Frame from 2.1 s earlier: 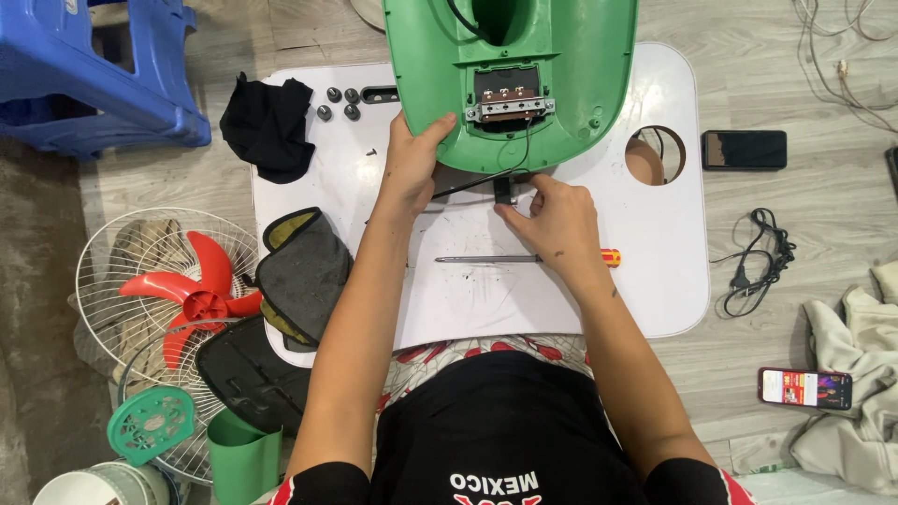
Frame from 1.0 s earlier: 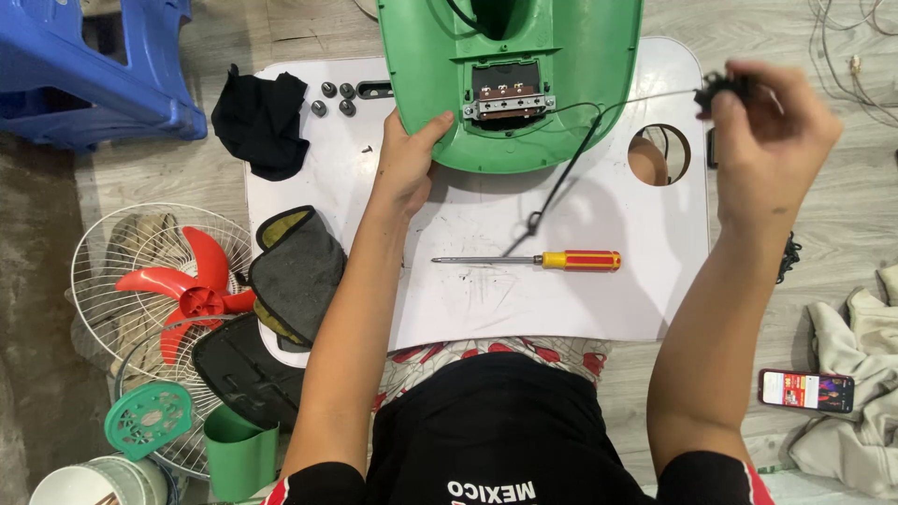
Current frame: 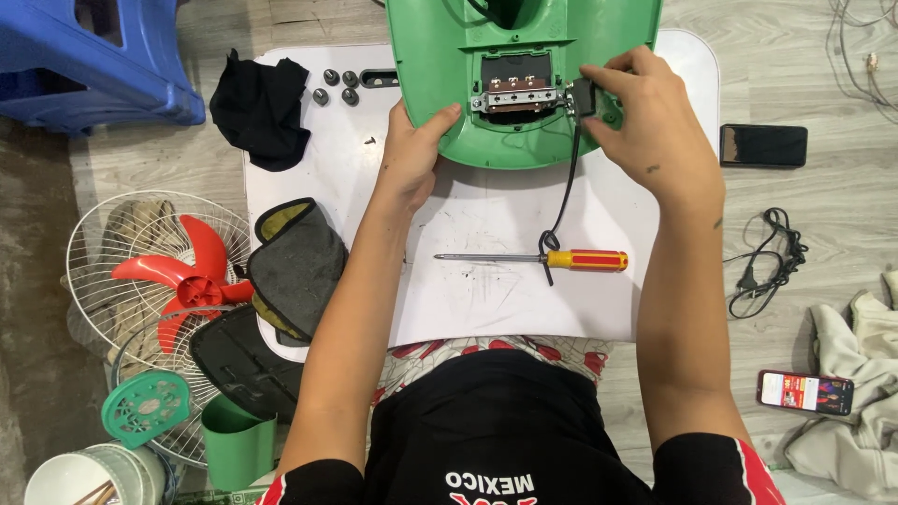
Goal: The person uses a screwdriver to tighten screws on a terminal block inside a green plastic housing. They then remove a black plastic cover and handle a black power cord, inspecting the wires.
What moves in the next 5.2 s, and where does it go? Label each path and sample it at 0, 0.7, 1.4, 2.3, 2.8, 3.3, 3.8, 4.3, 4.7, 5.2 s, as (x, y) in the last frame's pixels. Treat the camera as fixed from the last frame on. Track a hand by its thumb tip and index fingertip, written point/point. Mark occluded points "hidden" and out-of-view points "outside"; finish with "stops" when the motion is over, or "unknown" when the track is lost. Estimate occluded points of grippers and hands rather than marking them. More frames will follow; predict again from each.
black capacitor with wire: (584, 97) (582, 96) (588, 94) (535, 176) stops
red and yellow screwdriver: (539, 258) (539, 258) (539, 258) (535, 259) (624, 257) (671, 53) (614, 35) (611, 35) (606, 45) (597, 58)
left hand: (454, 112)/(453, 94) (446, 108)/(416, 58) (440, 110)/(400, 35) (547, 160)/(563, 110) (537, 150)/(520, 157) (532, 118)/(540, 78) (531, 114)/(541, 84) stops
right hand: (588, 120)/(584, 69) (591, 118)/(583, 71) (586, 122)/(591, 70) (553, 250)/(565, 209) (675, 282)/(684, 252) (709, 11)/outside outside outside (583, 31)/outside (595, 55)/outside

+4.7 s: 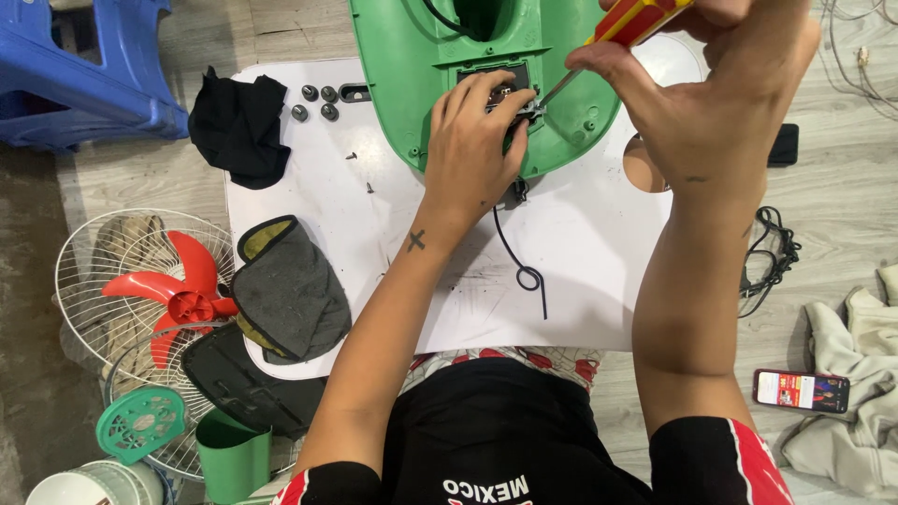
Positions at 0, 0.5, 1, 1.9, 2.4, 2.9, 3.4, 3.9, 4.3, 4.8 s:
red and yellow screwdriver: (586, 59) (577, 74) (580, 75) (588, 73) (586, 74) (595, 71) (596, 73) (588, 75) (600, 66) (595, 81)
left hand: (519, 124)/(529, 94) (520, 126)/(527, 98) (524, 116)/(529, 90) (524, 114)/(526, 93) (522, 114)/(529, 90) (535, 111)/(535, 95) stops
right hand: (563, 44)/outside (575, 70)/(597, 4) (544, 59)/outside (581, 62)/(620, 14) (598, 61)/(639, 11) (608, 43)/(640, 24) (618, 46)/(641, 18) (611, 51)/(640, 29) (608, 38)/(642, 27) (603, 68)/(625, 16)

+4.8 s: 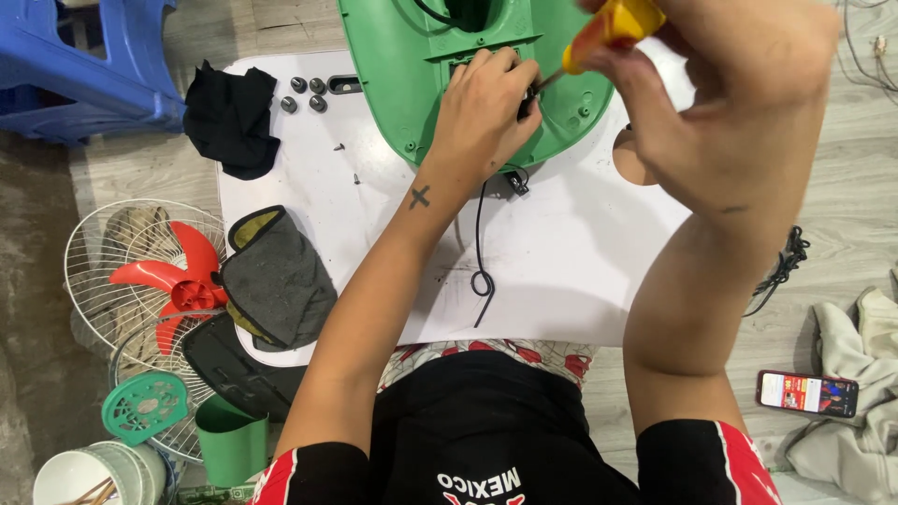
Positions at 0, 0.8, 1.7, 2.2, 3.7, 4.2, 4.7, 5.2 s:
green plastic fan base: (480, 41) (480, 41) (480, 41) (480, 41) (506, 40) (498, 33) stops
black capacitor with wire: (515, 182) (515, 182) (515, 182) (515, 182) (640, 70) (596, 86) (576, 78) (579, 75)
red and yellow screwdriver: (570, 65) (582, 44) (600, 233) (584, 240) stops
left hand: (528, 97)/(528, 84) (532, 94)/(527, 84) (512, 94)/(506, 90) (459, 222)/(461, 213) outside (551, 14)/(548, 6) (547, 58)/(531, 47) (546, 66)/(551, 34)
right hand: (590, 53)/outside (609, 26)/outside (656, 181)/(663, 163) (602, 181)/(621, 164) (626, 86)/(641, 65) (586, 105)/(587, 77) (582, 107)/(585, 86) (583, 103)/(581, 83)

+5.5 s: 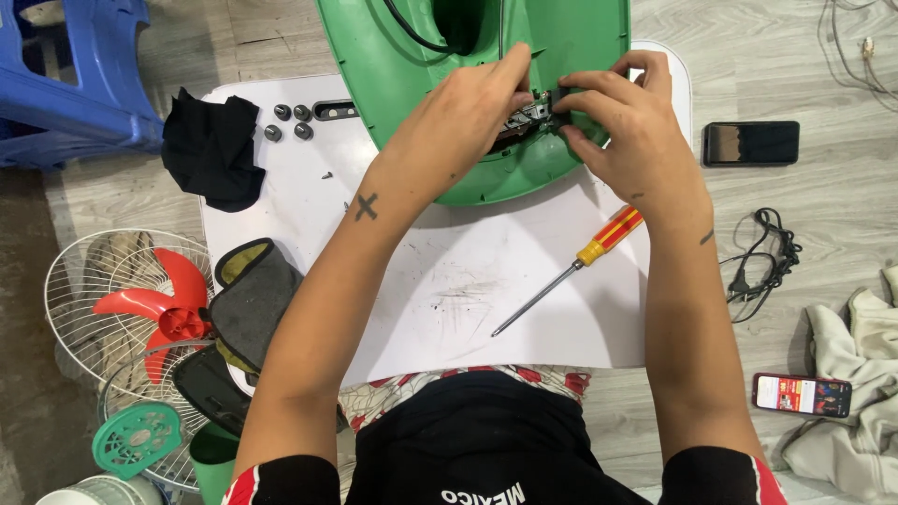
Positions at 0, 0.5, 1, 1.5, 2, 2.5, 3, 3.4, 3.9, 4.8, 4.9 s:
red and yellow screwdriver: (577, 264) (577, 264) (577, 264) (577, 264) (635, 245) (630, 245) (629, 266) (667, 235) (711, 153) (728, 151) (730, 151)
small metal screw: hidden hidden hidden hidden (474, 223) (470, 241) (457, 234) (495, 215) (589, 148) (576, 121) (573, 122)
left hand: (529, 97)/(514, 87) (553, 101)/(554, 90) (573, 113)/(568, 81) (536, 160)/(541, 147) (471, 231)/(478, 214) (463, 255)/(464, 233) (452, 246)/(452, 227) (488, 222)/(490, 202) (590, 162)/(595, 137) (549, 114)/(552, 81) (548, 113)/(555, 89)
right hand: (569, 130)/(561, 108) (572, 128)/(563, 102) (582, 117)/(583, 106) (598, 273)/(589, 232) (644, 246)/(662, 227) (645, 246)/(670, 227) (651, 262)/(706, 257) (719, 254)/(792, 210) (687, 153)/(697, 138) (689, 144)/(708, 137) (688, 143)/(708, 138)

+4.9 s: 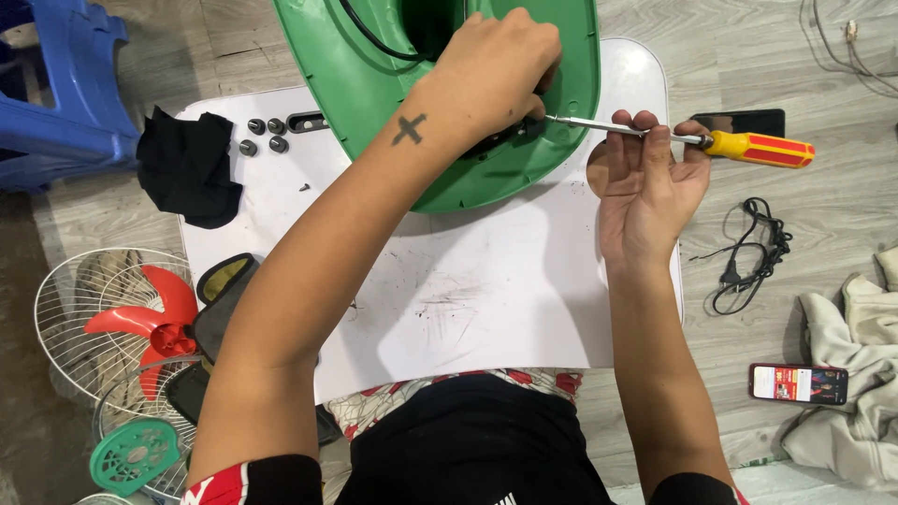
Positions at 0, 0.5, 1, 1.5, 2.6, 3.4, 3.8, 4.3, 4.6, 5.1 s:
red and yellow screwdriver: (703, 142) (703, 141) (675, 146) (628, 126) (594, 92) (577, 98) (566, 109) (578, 98) (555, 104) (567, 112)
left hand: (525, 109)/(530, 84) (528, 105)/(538, 85) (530, 104)/(536, 85) (530, 110)/(530, 84) (501, 118)/(510, 91) (524, 130)/(514, 95) (526, 128)/(517, 93) (526, 130)/(514, 87) stops
right hand: (663, 135)/(684, 129) (646, 131)/(678, 126) (607, 126)/(650, 130) (573, 117)/(606, 112) (556, 108)/(554, 95) (538, 111)/(541, 102) (541, 116)/(537, 107) (547, 110)/(542, 85) (528, 113)/(541, 105) (553, 111)/(565, 73)

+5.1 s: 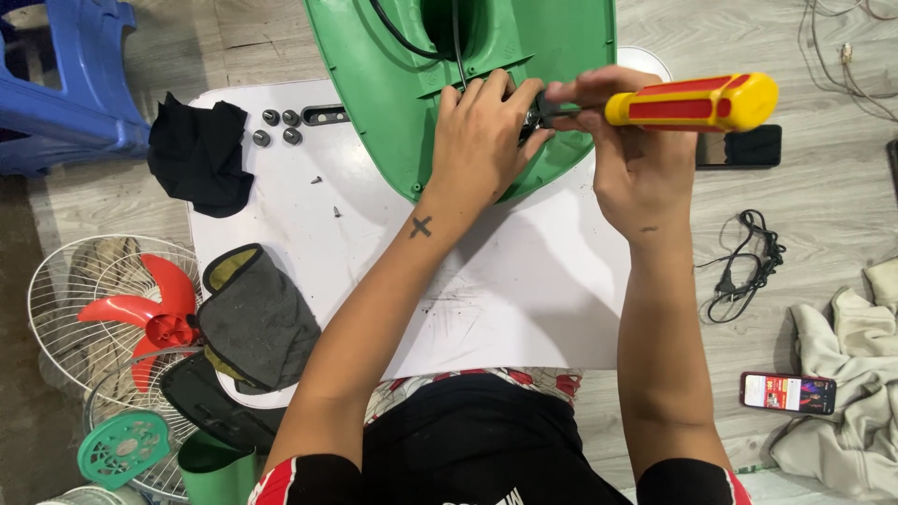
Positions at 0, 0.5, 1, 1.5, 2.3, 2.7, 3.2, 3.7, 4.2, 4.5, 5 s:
red and yellow screwdriver: (610, 109) (614, 108) (606, 106) (595, 111) (581, 113) (579, 118) (579, 127) (590, 126) (584, 130) (582, 127) (591, 129)
right hand: (581, 110)/(599, 72) (571, 104)/(698, 24) (605, 101)/(735, 63) (627, 96)/(685, 39) (626, 109)/(657, 58) (614, 120)/(659, 82) (611, 149)/(629, 101) (623, 138)/(659, 98) (613, 151)/(651, 98) (614, 140)/(656, 90) (633, 142)/(659, 66)

